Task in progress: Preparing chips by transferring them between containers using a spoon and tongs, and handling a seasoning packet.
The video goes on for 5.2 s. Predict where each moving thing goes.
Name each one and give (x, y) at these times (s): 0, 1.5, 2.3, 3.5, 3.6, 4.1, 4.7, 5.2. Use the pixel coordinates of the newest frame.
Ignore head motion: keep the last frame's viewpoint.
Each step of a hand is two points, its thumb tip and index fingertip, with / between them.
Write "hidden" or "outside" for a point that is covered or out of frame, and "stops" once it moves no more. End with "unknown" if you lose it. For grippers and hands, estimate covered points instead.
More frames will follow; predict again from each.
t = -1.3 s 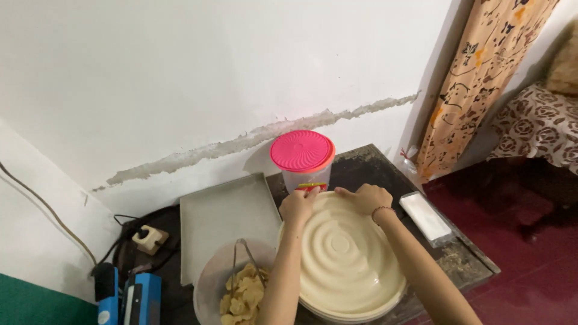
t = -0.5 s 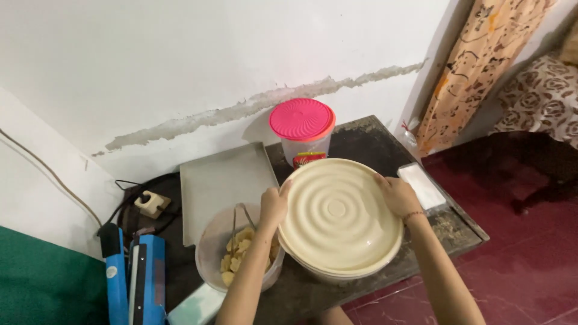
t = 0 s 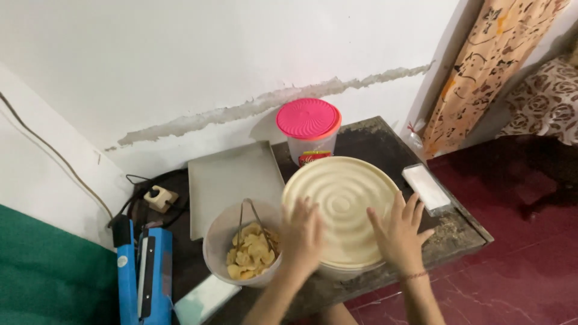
large chip container with cream lid: (342, 215) (400, 182) (384, 134) (376, 110) (376, 110) (380, 113) stops
left hand: (320, 218)/(318, 204) (390, 208)/(355, 188) (374, 148)/(350, 133) (367, 115)/(349, 105) (367, 116)/(348, 105) (373, 122)/(366, 108) (330, 238)/(332, 215) (275, 305)/(282, 294)
right hand: (370, 210)/(399, 193) (430, 202)/(450, 192) (407, 144)/(416, 141) (400, 110)/(407, 110) (400, 109)/(406, 109) (373, 114)/(381, 107) (334, 219)/(333, 203) (303, 251)/(299, 236)

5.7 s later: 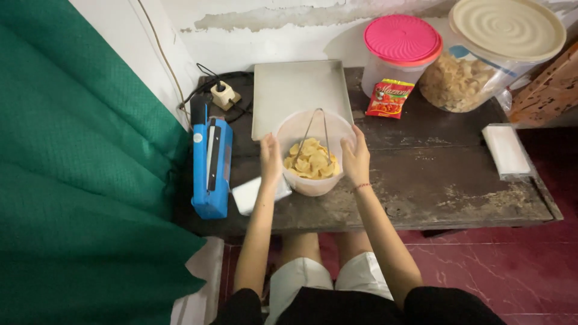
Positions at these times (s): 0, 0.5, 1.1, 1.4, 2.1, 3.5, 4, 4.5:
translucent plastic tub of chips: (313, 152) (317, 152) (317, 154) (316, 152) (319, 158) (329, 164) stops
metal tongs: (314, 135) (314, 135) (314, 135) (314, 135) (314, 135) (342, 161) (340, 155) (339, 160)
left hand: (275, 139)/(270, 135) (277, 143)/(274, 135) (279, 145)/(275, 136) (280, 147)/(276, 138) (284, 150)/(278, 144) (289, 156)/(285, 149) stops
right hand: (343, 139)/(355, 124) (351, 142)/(351, 123) (350, 144)/(352, 124) (349, 139)/(355, 120) (356, 140)/(362, 125) (370, 165)/(352, 149) (361, 158)/(358, 140) (353, 164)/(364, 147)

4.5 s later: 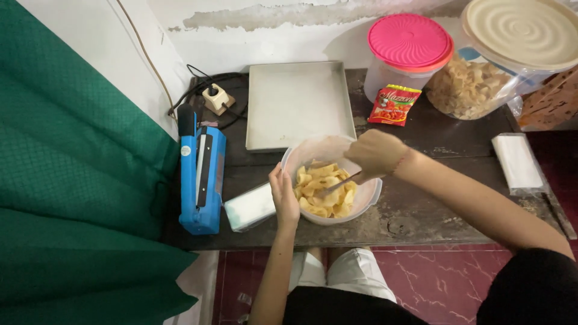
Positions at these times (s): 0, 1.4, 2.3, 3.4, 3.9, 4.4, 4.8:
metal tongs: (338, 178) (387, 183) (388, 202) stops
red seasoning packet: (394, 105) (394, 105) (393, 104) (388, 106) (402, 94) (383, 141) (353, 156)
right hand: (353, 183)/(364, 164) (378, 192)/(401, 191) (389, 120)/(411, 109) (383, 117)/(397, 111) (408, 108)/(424, 97) (407, 135)/(410, 123) (367, 152)/(372, 135)

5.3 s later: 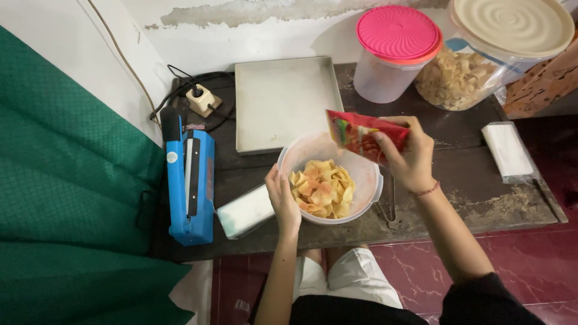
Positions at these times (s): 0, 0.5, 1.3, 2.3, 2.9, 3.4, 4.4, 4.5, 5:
red seasoning packet: (366, 136) (353, 166) (350, 158) (337, 146) (336, 140) (342, 145) (350, 135) (353, 135) (334, 137)
left hand: (280, 178)/(275, 168) (280, 177)/(275, 168) (281, 177)/(276, 166) (308, 146)/(308, 139) (312, 134)/(312, 127) (324, 142)/(322, 137) (332, 126)/(334, 119) (334, 127)/(336, 119) (315, 127)/(317, 120)
right hand: (376, 136)/(383, 122) (359, 162)/(361, 149) (361, 154)/(369, 141) (354, 151)/(352, 138) (360, 138)/(362, 129) (364, 137)/(369, 132) (369, 132)/(369, 126) (373, 130)/(375, 123) (356, 132)/(362, 125)

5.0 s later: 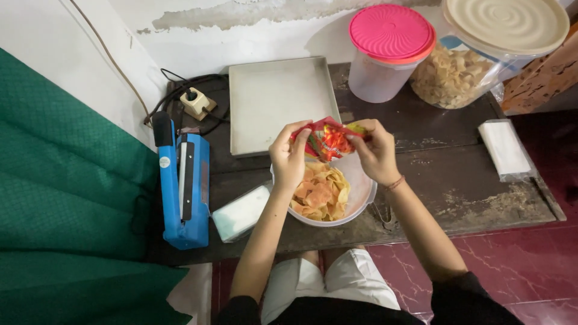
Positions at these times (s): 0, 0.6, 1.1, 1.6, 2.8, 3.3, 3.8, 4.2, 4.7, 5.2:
red seasoning packet: (328, 140) (337, 150) (322, 153) (331, 152) (381, 101) (382, 101) (375, 104) (375, 104) (380, 95) (380, 95)
left hand: (309, 130)/(311, 123) (317, 145)/(320, 138) (299, 137)/(305, 133) (306, 143)/(318, 140) (379, 103)/(375, 95) (378, 102)/(370, 101) (371, 107)/(360, 106) (364, 108)/(354, 107) (360, 94)/(356, 96) (323, 159)/(321, 155)
right hand: (351, 134)/(357, 127) (355, 141)/(357, 135) (341, 168)/(335, 152) (347, 161)/(347, 131) (403, 91)/(396, 98) (396, 101)/(394, 105) (391, 103)/(393, 103) (396, 98)/(395, 100) (418, 95)/(419, 94) (336, 181)/(330, 166)

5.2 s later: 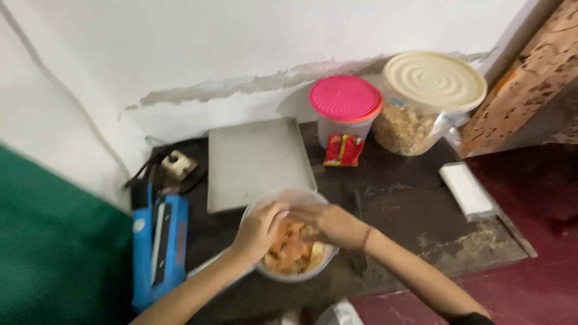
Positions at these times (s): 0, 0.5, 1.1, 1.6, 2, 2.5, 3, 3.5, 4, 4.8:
translucent plastic tub of chips: (291, 238) (291, 238) (291, 238) (291, 238) (300, 225) (304, 222) (293, 221) stops
metal tongs: (359, 221) (359, 221) (359, 221) (357, 218) (375, 175) (365, 213) (350, 222) stops
round pink lid: (345, 97) (345, 97) (345, 97) (345, 97) (345, 97) (345, 97) (345, 97) (345, 97) (342, 91) (277, 142)
left hand: (286, 211)/(285, 207) (302, 223)/(300, 193) (286, 222)/(286, 218) (256, 237)/(232, 223) (263, 247)/(247, 225) (267, 243)/(249, 224) (240, 242)/(226, 222) (314, 113)/(305, 114) (315, 77)/(309, 87) (222, 157)/(225, 149)
right hand: (298, 233)/(292, 218) (297, 194)/(275, 189) (346, 186)/(321, 171) (340, 242)/(369, 215) (384, 211)/(390, 192) (348, 229)/(371, 220) (356, 208)/(348, 197) (375, 97)/(381, 85) (366, 82)/(372, 78) (338, 138)/(330, 126)

